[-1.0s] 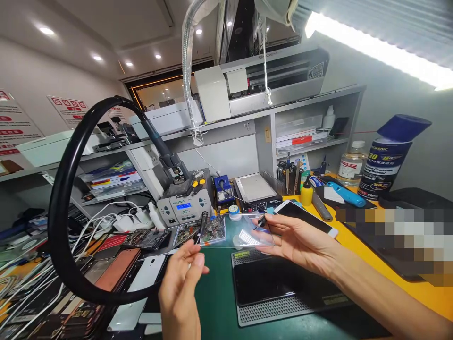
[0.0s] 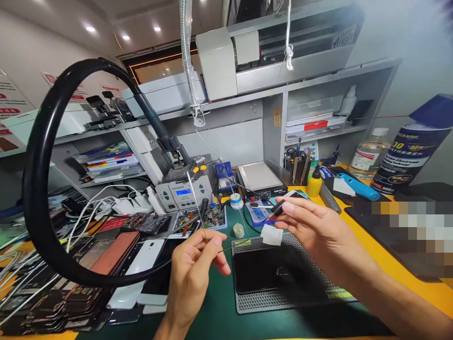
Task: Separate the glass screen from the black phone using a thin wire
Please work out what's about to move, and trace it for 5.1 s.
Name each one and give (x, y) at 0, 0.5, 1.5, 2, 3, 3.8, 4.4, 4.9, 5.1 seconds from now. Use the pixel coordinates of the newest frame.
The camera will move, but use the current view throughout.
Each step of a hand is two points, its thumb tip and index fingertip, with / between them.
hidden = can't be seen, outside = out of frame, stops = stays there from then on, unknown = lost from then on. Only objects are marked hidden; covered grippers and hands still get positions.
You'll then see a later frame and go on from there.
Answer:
clear glass screen panel: (207, 210) (213, 217) (216, 219) (216, 220) (216, 222) (219, 223) stops
small black-capped applicator brush: (277, 208) (259, 227) (251, 239) (250, 240) (252, 243) (250, 242) (253, 243) (250, 241) (254, 242)
left hand: (222, 237)/(226, 242) (210, 241)/(215, 252) (211, 250)/(219, 261) (211, 250)/(219, 260) (210, 247)/(218, 260) (212, 248)/(219, 261) (212, 248)/(220, 262) stops
right hand: (284, 204)/(276, 200) (261, 231)/(260, 220) (259, 250)/(252, 234) (259, 249)/(250, 235) (262, 250)/(252, 238) (259, 252)/(251, 237) (260, 250)/(252, 239) (258, 248)/(249, 235) (262, 249)/(254, 237)

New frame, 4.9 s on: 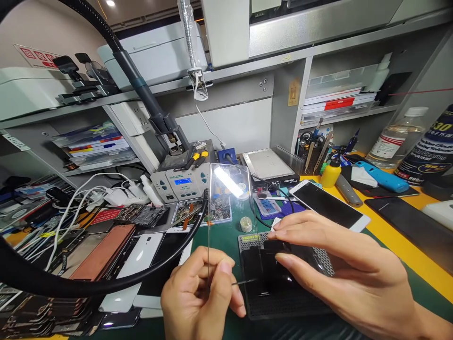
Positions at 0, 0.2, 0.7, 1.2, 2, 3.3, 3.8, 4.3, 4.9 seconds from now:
clear glass screen panel: (233, 222) (232, 222) (233, 223) (233, 223) (233, 222) (233, 223) (238, 249) (251, 257) (253, 276)
small black-capped applicator brush: (275, 247) (281, 249) (283, 249) (285, 249) (283, 251) (282, 249) (314, 225) (317, 283) (305, 261)
left hand: (225, 254)/(234, 274) (224, 254)/(235, 272) (223, 252)/(233, 272) (223, 255)/(232, 272) (225, 257)/(235, 275) (225, 258)/(235, 275) (226, 245)/(227, 266) (227, 257)/(226, 283) (207, 252)/(221, 238)
right hand: (284, 255)/(277, 242) (290, 256)/(285, 244) (289, 255)/(286, 245) (292, 256)/(289, 248) (291, 258)/(286, 247) (292, 258)/(286, 245) (322, 229)/(313, 216) (315, 297)/(305, 293) (314, 268)/(294, 255)

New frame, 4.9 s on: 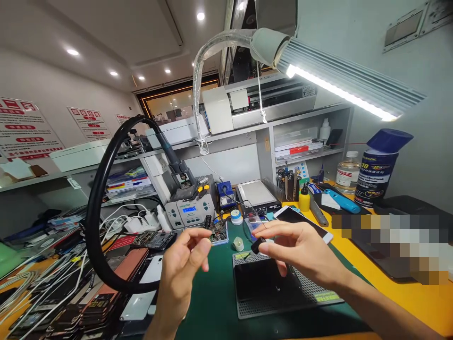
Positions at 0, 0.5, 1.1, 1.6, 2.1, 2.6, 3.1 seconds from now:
clear glass screen panel: (228, 251) (226, 256) (232, 265) stops
small black-capped applicator brush: (257, 246) (263, 232) (258, 231) (254, 237) stops
left hand: (206, 235)/(214, 236) (222, 226)/(224, 234) (230, 240)/(232, 252) (232, 243)/(234, 256) stops
right hand: (258, 248)/(254, 246) (262, 229)/(260, 231) (256, 230)/(258, 226) (254, 239)/(253, 233) (256, 235)/(255, 230) (255, 240)/(252, 233) (254, 238)/(252, 232)

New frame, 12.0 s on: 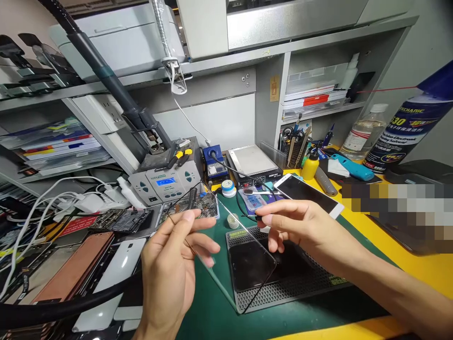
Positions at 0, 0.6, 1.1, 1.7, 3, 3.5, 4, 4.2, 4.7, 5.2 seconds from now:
clear glass screen panel: (223, 247) (220, 233) (218, 228) (201, 221) (200, 225) (202, 225) (168, 210) (158, 209) (151, 207) (151, 207)
small black-capped applicator brush: (262, 223) (262, 221) (264, 215) (287, 199) (278, 218) (272, 221) (259, 205) (244, 200) (232, 205) (231, 210)
left hand: (195, 213)/(198, 215) (193, 214)/(194, 211) (193, 212)/(194, 209) (225, 223)/(223, 221) (229, 230)/(226, 229) (231, 231)/(228, 230) (194, 209)/(193, 207) (188, 206)/(189, 206) (184, 207)/(186, 206) (182, 207)/(187, 207)
right hand: (261, 218)/(255, 218) (266, 220)/(255, 215) (262, 230)/(252, 210) (277, 207)/(271, 196) (265, 221)/(260, 216) (264, 222)/(259, 216) (254, 206)/(254, 198) (239, 206)/(238, 200) (230, 210)/(226, 202) (230, 215)/(226, 209)

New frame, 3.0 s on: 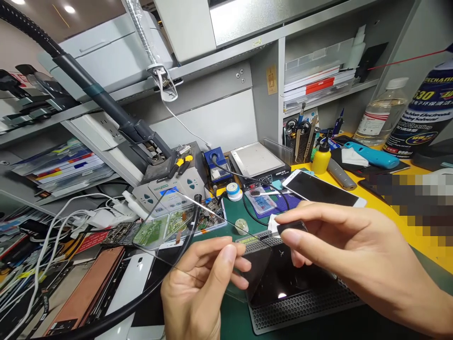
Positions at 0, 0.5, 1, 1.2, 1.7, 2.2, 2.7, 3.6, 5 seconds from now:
clear glass screen panel: (202, 241) (204, 241) (168, 226) (157, 225) (149, 225) (149, 225) (149, 225) (150, 224) (154, 228)
small black-capped applicator brush: (289, 229) (282, 232) (266, 210) (250, 205) (238, 212) (237, 216) (237, 211) (236, 218) (239, 200)
left hand: (233, 246)/(231, 243) (236, 247)/(233, 244) (194, 223)/(194, 220) (187, 220)/(189, 219) (182, 222)/(187, 220) (181, 223)/(187, 221) (182, 223)/(188, 221) (184, 225)/(190, 222) (186, 225)/(191, 222)
right hand: (273, 234)/(267, 226) (272, 234)/(266, 225) (260, 213)/(260, 202) (244, 213)/(243, 205) (236, 217)/(232, 208) (236, 222)/(232, 216) (234, 215)/(234, 209) (235, 223)/(231, 218) (236, 201)/(239, 193)

